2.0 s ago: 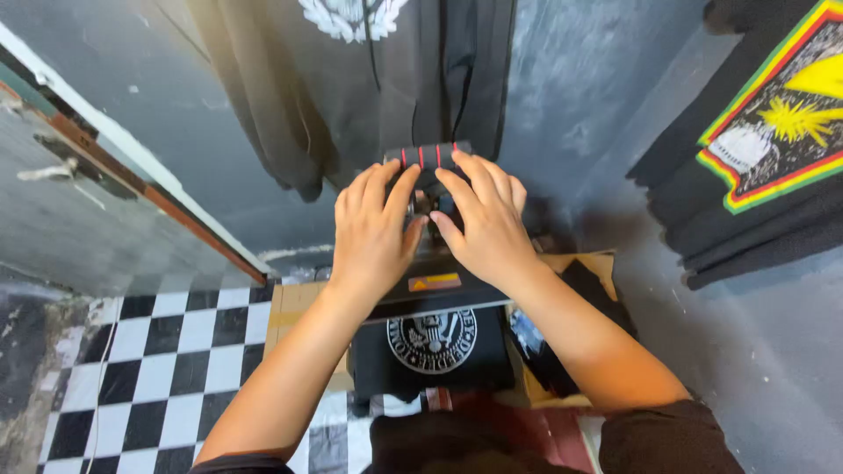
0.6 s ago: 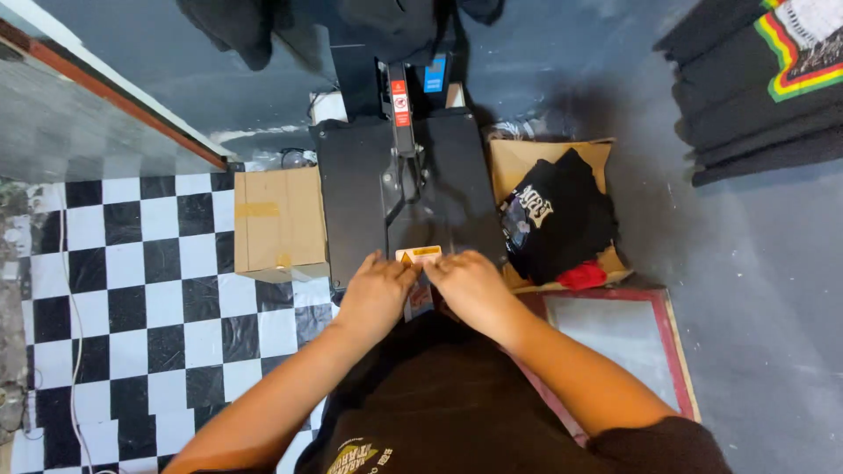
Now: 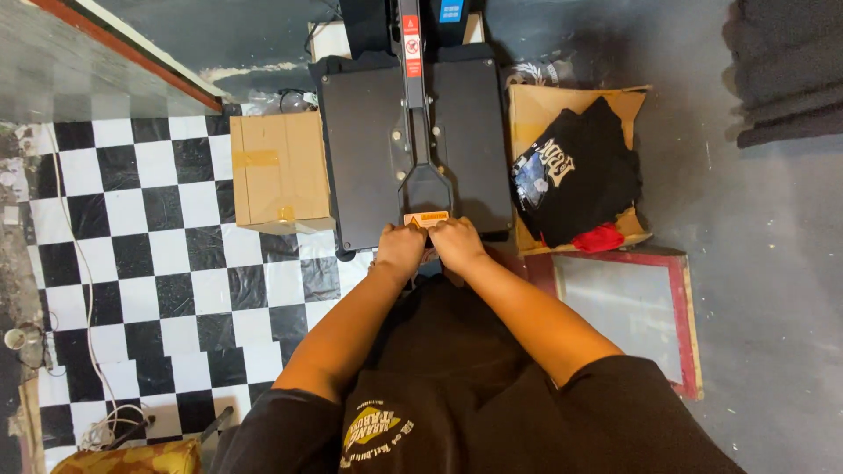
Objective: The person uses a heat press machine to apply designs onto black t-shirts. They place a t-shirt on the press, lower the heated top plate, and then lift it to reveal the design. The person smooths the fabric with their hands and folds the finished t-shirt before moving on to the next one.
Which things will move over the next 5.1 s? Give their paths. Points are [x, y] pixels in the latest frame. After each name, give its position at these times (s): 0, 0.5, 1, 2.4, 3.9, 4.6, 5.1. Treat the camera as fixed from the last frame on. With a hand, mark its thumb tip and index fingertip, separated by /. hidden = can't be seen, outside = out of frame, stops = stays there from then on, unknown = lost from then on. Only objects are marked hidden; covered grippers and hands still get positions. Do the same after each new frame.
heat press lever with red-striped foam grip: [428, 240] [426, 240] [428, 242] [429, 241] [441, 3] outside [419, 14]
black heat press top plate: [416, 151] [416, 152] [417, 155] [417, 154] [432, 139] [428, 132] [417, 139]
left hand: [415, 242]/[417, 241] [416, 244]/[418, 240] [415, 247]/[418, 242] [413, 250]/[417, 242] [420, 10]/outside outside [398, 294]/[395, 280]
right hand: [439, 239]/[438, 237] [441, 239]/[438, 236] [440, 240]/[436, 237] [440, 253]/[437, 240] [467, 6]/outside outside [463, 279]/[464, 271]

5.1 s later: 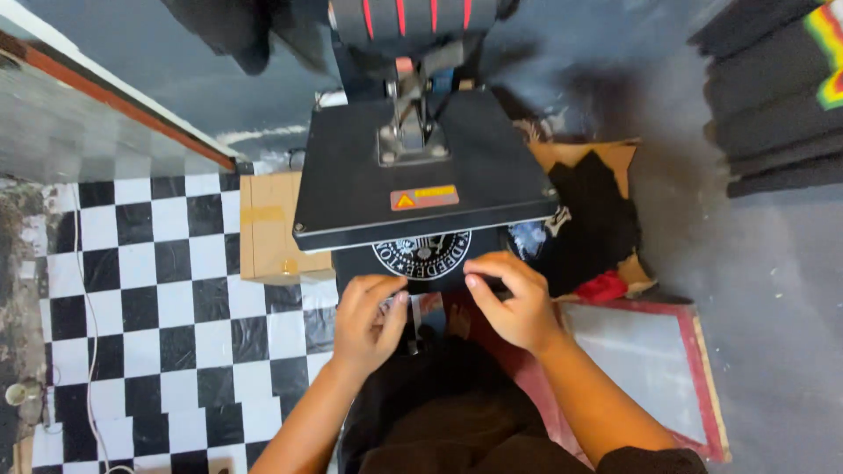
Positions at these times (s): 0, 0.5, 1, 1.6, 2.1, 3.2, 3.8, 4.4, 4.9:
black Ramones t-shirt: [421, 253] [421, 253] [406, 233] [412, 260] [413, 303] [414, 317] stops
left hand: [404, 296]/[400, 280] [405, 328]/[395, 309] [334, 328]/[320, 318] [334, 349]/[322, 351] [338, 385]/[317, 377] [402, 334]/[381, 305] [379, 325]/[356, 301] [366, 338]/[353, 315] [367, 340]/[352, 316]
right hand: [472, 277]/[471, 267] [451, 314]/[455, 297] [487, 296]/[502, 286] [495, 326]/[508, 317] [498, 363]/[510, 350] [426, 323]/[437, 292] [446, 322]/[462, 293] stops

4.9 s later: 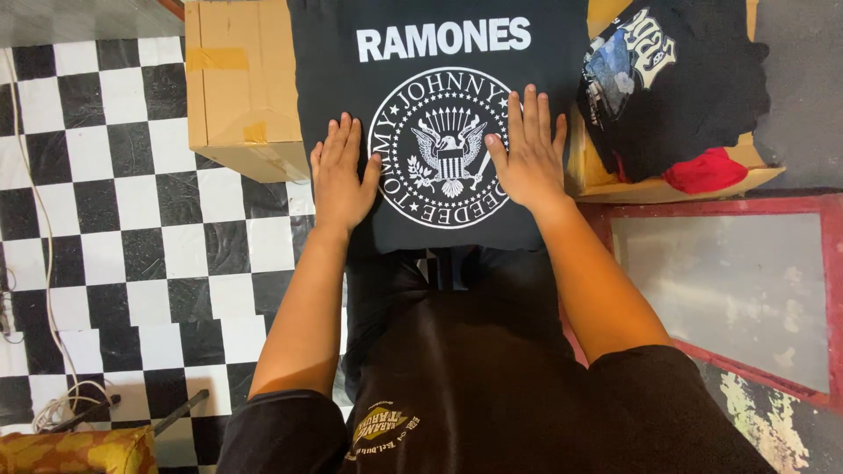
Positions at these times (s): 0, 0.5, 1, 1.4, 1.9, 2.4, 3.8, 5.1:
left hand: [376, 158]/[354, 122] [385, 160]/[357, 121] [377, 162]/[357, 119] [389, 160]/[357, 117] [465, 176]/[454, 135] [450, 152]/[429, 115] [450, 153]/[444, 116] [367, 255]/[325, 199]
right hand: [491, 137]/[517, 95] [493, 136]/[519, 95] [494, 136]/[520, 93] [494, 135]/[520, 92] [492, 136]/[518, 93] [493, 135]/[519, 94] [491, 137]/[517, 95] [536, 244]/[571, 185]

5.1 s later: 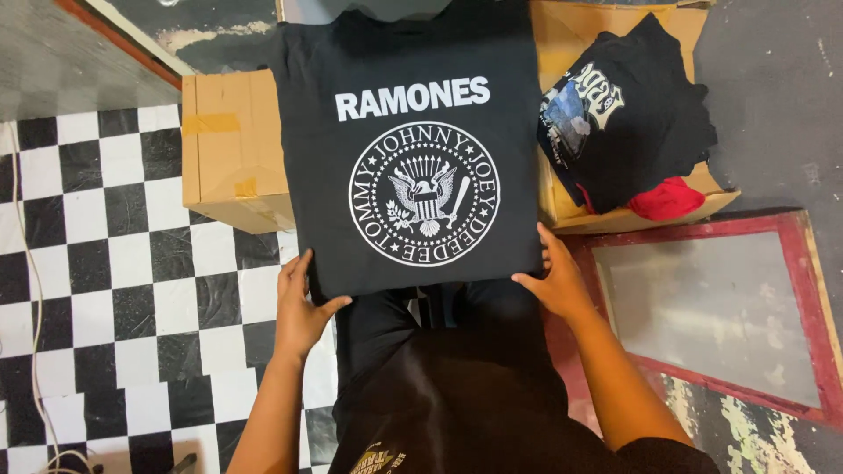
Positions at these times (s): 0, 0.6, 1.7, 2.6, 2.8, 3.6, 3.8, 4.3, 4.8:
black Ramones t-shirt: [419, 165] [420, 113] [442, 92] [417, 8] stops
left hand: [350, 301]/[309, 250] [342, 229]/[310, 198] [352, 220]/[325, 182] [414, 167]/[398, 132] [421, 171]/[395, 135] unknown
right hand: [513, 280]/[540, 223] [520, 205]/[543, 162] [503, 196]/[543, 146] [433, 164]/[442, 124] [450, 159]/[455, 118] unknown

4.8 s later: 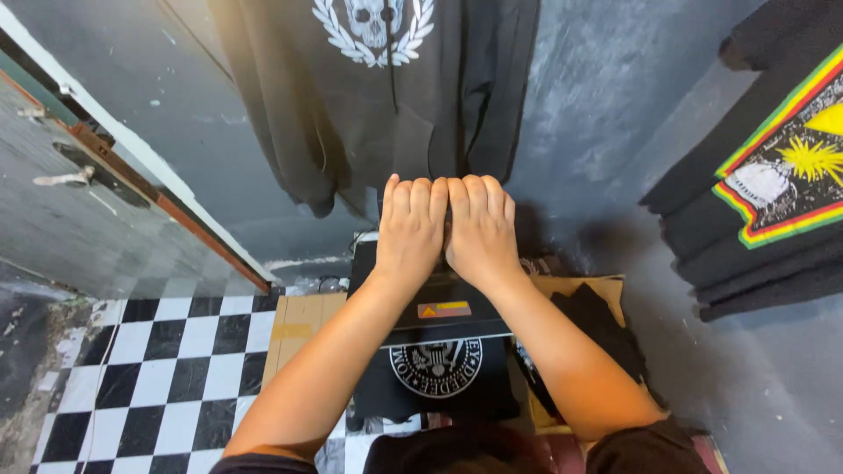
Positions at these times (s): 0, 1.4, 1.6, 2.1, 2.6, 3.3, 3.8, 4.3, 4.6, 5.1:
heat press lever with red-striped foam grip: [447, 203] [435, 376] stops
black heat press top plate: [441, 283] [428, 302] stops
left hand: [440, 215]/[441, 177] [422, 379]/[423, 379] [422, 378]/[423, 379] [426, 376]/[428, 374] stops
right hand: [454, 220]/[451, 181] [445, 376]/[444, 377] [447, 375]/[446, 376] [452, 372]/[447, 368] stops

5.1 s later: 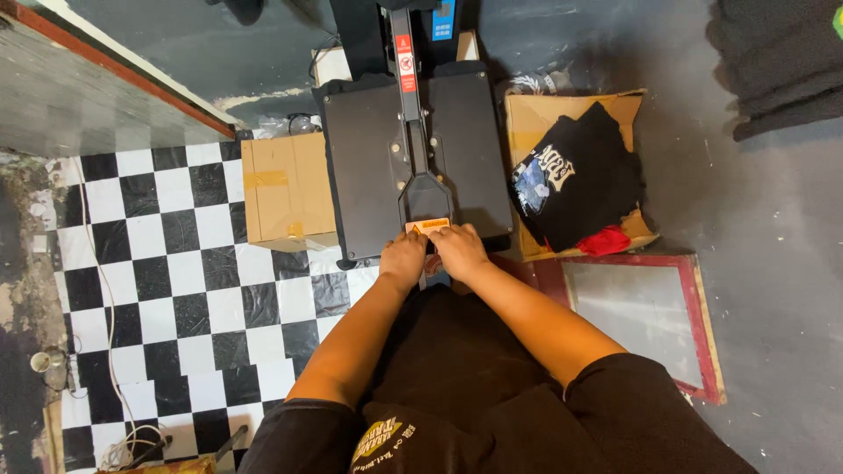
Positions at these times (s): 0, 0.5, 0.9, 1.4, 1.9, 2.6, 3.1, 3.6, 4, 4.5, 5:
heat press lever with red-striped foam grip: [431, 246] [429, 246] [430, 245] [448, 200] [455, 11] outside outside hidden hidden hidden hidden
black heat press top plate: [418, 162] [417, 164] [416, 164] [428, 138] [440, 138] [446, 151] [427, 132] [427, 132] [427, 132] hidden hidden
black Ramones t-shirt: hidden hidden hidden hidden [469, 284] [469, 284] [469, 284] [469, 284] [469, 284] [469, 284] [443, 332]
left hand: [417, 252]/[420, 244] [413, 257]/[419, 241] [414, 255]/[418, 244] [442, 219]/[433, 188] [440, 38]/outside [444, 19]/outside [405, 114]/[338, 37] [410, 240]/[407, 227] [397, 237]/[382, 215] [375, 258]/[357, 238] [342, 262]/[336, 257]
right hand: [442, 247]/[435, 241] [444, 249]/[432, 238] [446, 249]/[435, 239] [469, 213]/[459, 185] [483, 32]/outside [491, 11]/outside [494, 94]/[514, 35] [449, 233]/[446, 220] [429, 243]/[428, 218] [471, 244]/[481, 223] [491, 236]/[506, 229]

